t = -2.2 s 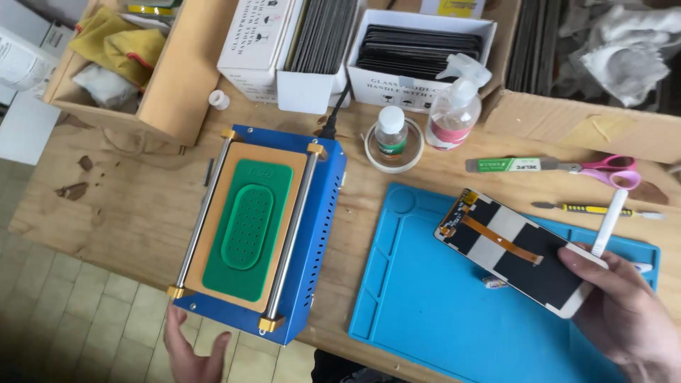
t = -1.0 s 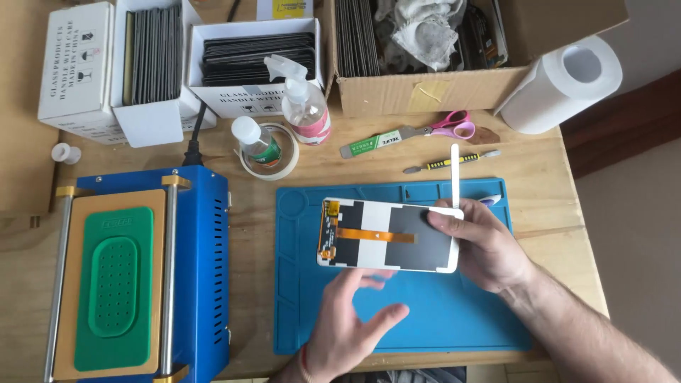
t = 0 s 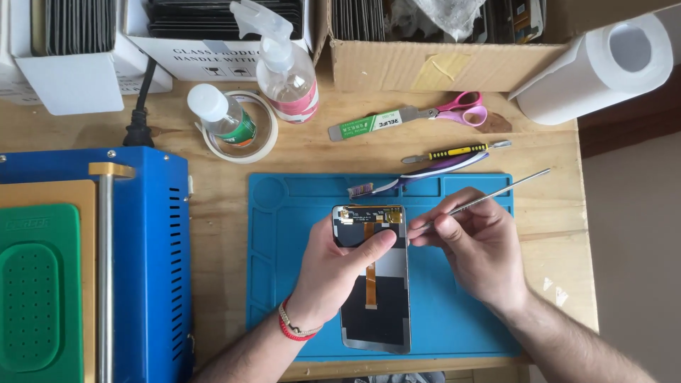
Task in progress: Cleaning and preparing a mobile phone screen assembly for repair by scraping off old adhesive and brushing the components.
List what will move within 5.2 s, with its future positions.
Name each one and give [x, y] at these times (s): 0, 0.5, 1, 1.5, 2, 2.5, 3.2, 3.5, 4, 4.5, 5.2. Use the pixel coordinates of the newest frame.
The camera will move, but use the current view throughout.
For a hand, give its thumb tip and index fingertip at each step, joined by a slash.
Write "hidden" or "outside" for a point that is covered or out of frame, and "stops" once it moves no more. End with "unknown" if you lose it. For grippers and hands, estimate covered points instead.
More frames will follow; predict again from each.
metal scalpel: [479, 200] [488, 206] [487, 208] [488, 210] [489, 208] [484, 207] [469, 204] [474, 199] [463, 185] [461, 184] [453, 190]
left hand: [393, 233]/[395, 215] [397, 235]/[396, 217] [395, 233]/[394, 218] [395, 233]/[394, 216] [394, 232]/[392, 219] [394, 231]/[392, 217] [388, 226]/[382, 219] [390, 229]/[382, 219] [401, 241]/[383, 226] [400, 241]/[384, 224] [402, 246]/[382, 232]
right hand: [437, 223]/[437, 220] [432, 224]/[439, 221] [425, 227]/[435, 223] [424, 223]/[433, 223] [428, 221]/[435, 220] [422, 224]/[428, 222] [413, 232]/[421, 229] [439, 213]/[427, 220] [431, 212]/[441, 204] [431, 211]/[440, 204] [422, 219]/[436, 215]

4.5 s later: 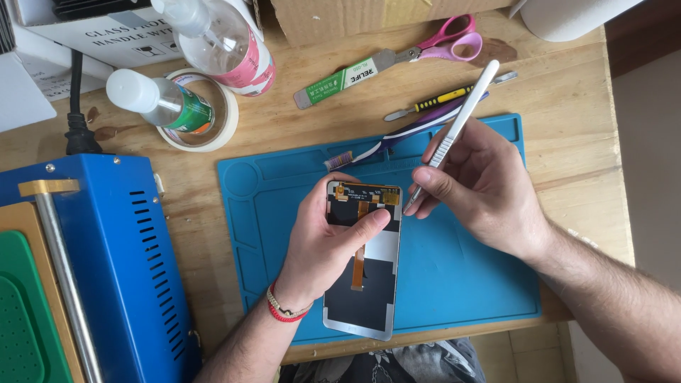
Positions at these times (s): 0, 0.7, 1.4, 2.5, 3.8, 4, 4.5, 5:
phone screen assembly: [362, 260] [361, 263] [359, 263] [357, 264] [352, 265] [353, 263] [378, 223] [357, 217]
metal scalpel: [450, 138] [441, 146] [447, 142] [443, 149] [434, 168] [439, 164] [454, 143] [451, 152]
left hand: [387, 214]/[369, 196] [389, 219]/[368, 205] [386, 217]/[370, 200] [387, 218]/[371, 204] [379, 211]/[368, 196] [377, 210]/[365, 194] [382, 218]/[374, 164] [373, 207]/[361, 171]
right hand: [416, 176]/[428, 165] [407, 186]/[425, 178] [410, 186]/[426, 174] [404, 196]/[421, 185] [396, 214]/[410, 204] [404, 208]/[415, 196] [409, 186]/[425, 168] [413, 194]/[428, 175]

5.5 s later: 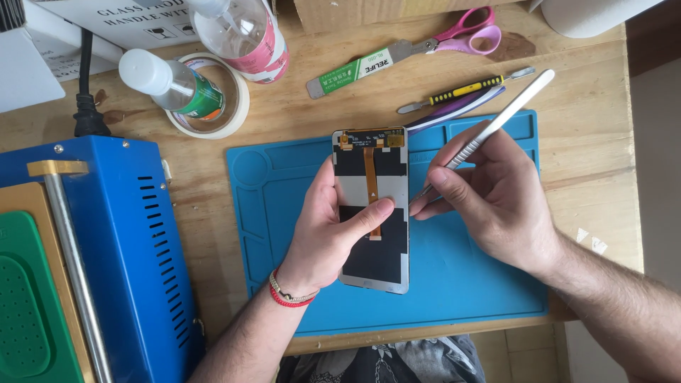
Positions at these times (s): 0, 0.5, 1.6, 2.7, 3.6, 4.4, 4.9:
metal scalpel: [481, 138] [472, 143] [469, 145] [456, 155] [464, 165] [483, 144] [488, 159]
right hand: [433, 177]/[440, 167] [427, 187]/[438, 175] [425, 188]/[434, 175] [415, 208]/[428, 198] [418, 213]/[427, 201] [438, 181]/[443, 176] [432, 191]/[459, 170]

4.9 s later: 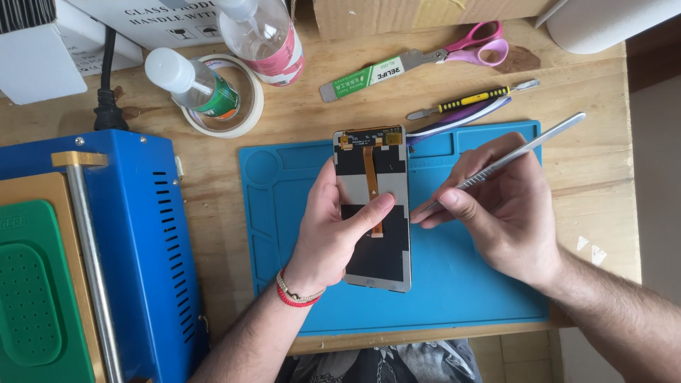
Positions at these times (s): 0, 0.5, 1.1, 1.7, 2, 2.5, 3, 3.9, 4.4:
phone screen assembly: [373, 207] [372, 206] [368, 205] [368, 204] [356, 196] [356, 196] [355, 198] [330, 188] [342, 198]
metal scalpel: [497, 165] [496, 164] [485, 160] [487, 173] [475, 189] [464, 195] [464, 181] [400, 221] [394, 256]
left hand: [392, 198]/[376, 167] [393, 199]/[372, 164] [390, 197]/[370, 163] [389, 195]/[369, 163] [375, 188]/[358, 157] [374, 186]/[357, 157] [372, 187]/[357, 159] [347, 180]/[324, 148] [358, 189]/[332, 144]
right hand: [443, 195]/[468, 176] [441, 192]/[466, 175] [427, 202]/[433, 191] [420, 217]/[421, 211] [411, 233]/[413, 232] [407, 246]/[409, 245] [411, 236]/[413, 234] [422, 243]/[459, 252] [433, 120]/[424, 113]

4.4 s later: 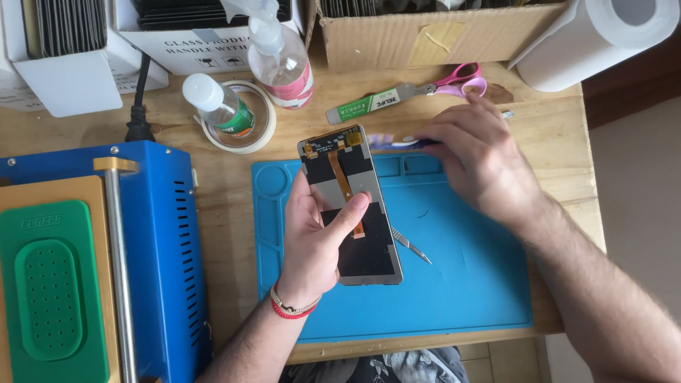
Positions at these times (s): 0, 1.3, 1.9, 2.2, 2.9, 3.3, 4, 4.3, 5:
phone screen assembly: [351, 205] [369, 219] [387, 242] [391, 247] [374, 230] [378, 238] [388, 245] [390, 245] [384, 242]
purple and white toothbrush: [431, 143] [474, 185] [475, 240] [446, 258] [429, 243] [480, 157] [474, 169] [491, 150] [488, 159]
left hand: [366, 197]/[342, 159] [384, 212]/[368, 180] [406, 236]/[397, 191] [406, 238]/[400, 193] [388, 209]/[379, 179] [393, 220]/[384, 191] [406, 231]/[401, 197] [406, 227]/[401, 197] [402, 224]/[395, 194]
right hand: [428, 142]/[421, 135] [445, 217]/[445, 221] [472, 223]/[459, 236] [460, 223]/[446, 241] [436, 242]/[422, 246] [452, 174]/[452, 177] [466, 194]/[459, 203] [475, 174]/[458, 182] [464, 190]/[455, 194]

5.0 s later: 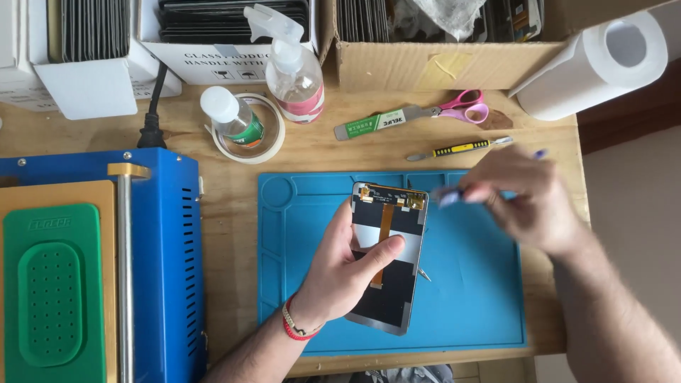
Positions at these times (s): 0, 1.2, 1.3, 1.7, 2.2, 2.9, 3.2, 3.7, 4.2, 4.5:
phone screen assembly: [385, 256] [388, 244] [392, 244] [358, 226] [345, 212] [384, 244] [396, 256] [379, 247] [381, 253] [382, 254]
purple and white toothbrush: [490, 182] [492, 193] [472, 215] [452, 252] [445, 262] [531, 185] [461, 212] [466, 212] [475, 203] [448, 215]
left hand: [405, 240]/[397, 209] [353, 234]/[393, 203] [358, 229]/[397, 209] [335, 200]/[345, 168] [323, 197]/[325, 182] [371, 221]/[372, 235] [381, 231]/[378, 247] [393, 224]/[380, 217] [396, 231]/[369, 237] [392, 228]/[357, 239]
right hand: [466, 210]/[456, 213] [483, 202]/[474, 181] [455, 223]/[463, 208] [422, 284]/[415, 282] [386, 283]/[394, 291] [459, 194]/[458, 200] [435, 217]/[425, 218] [449, 226]/[440, 213] [451, 212]/[445, 199] [440, 233]/[432, 224]

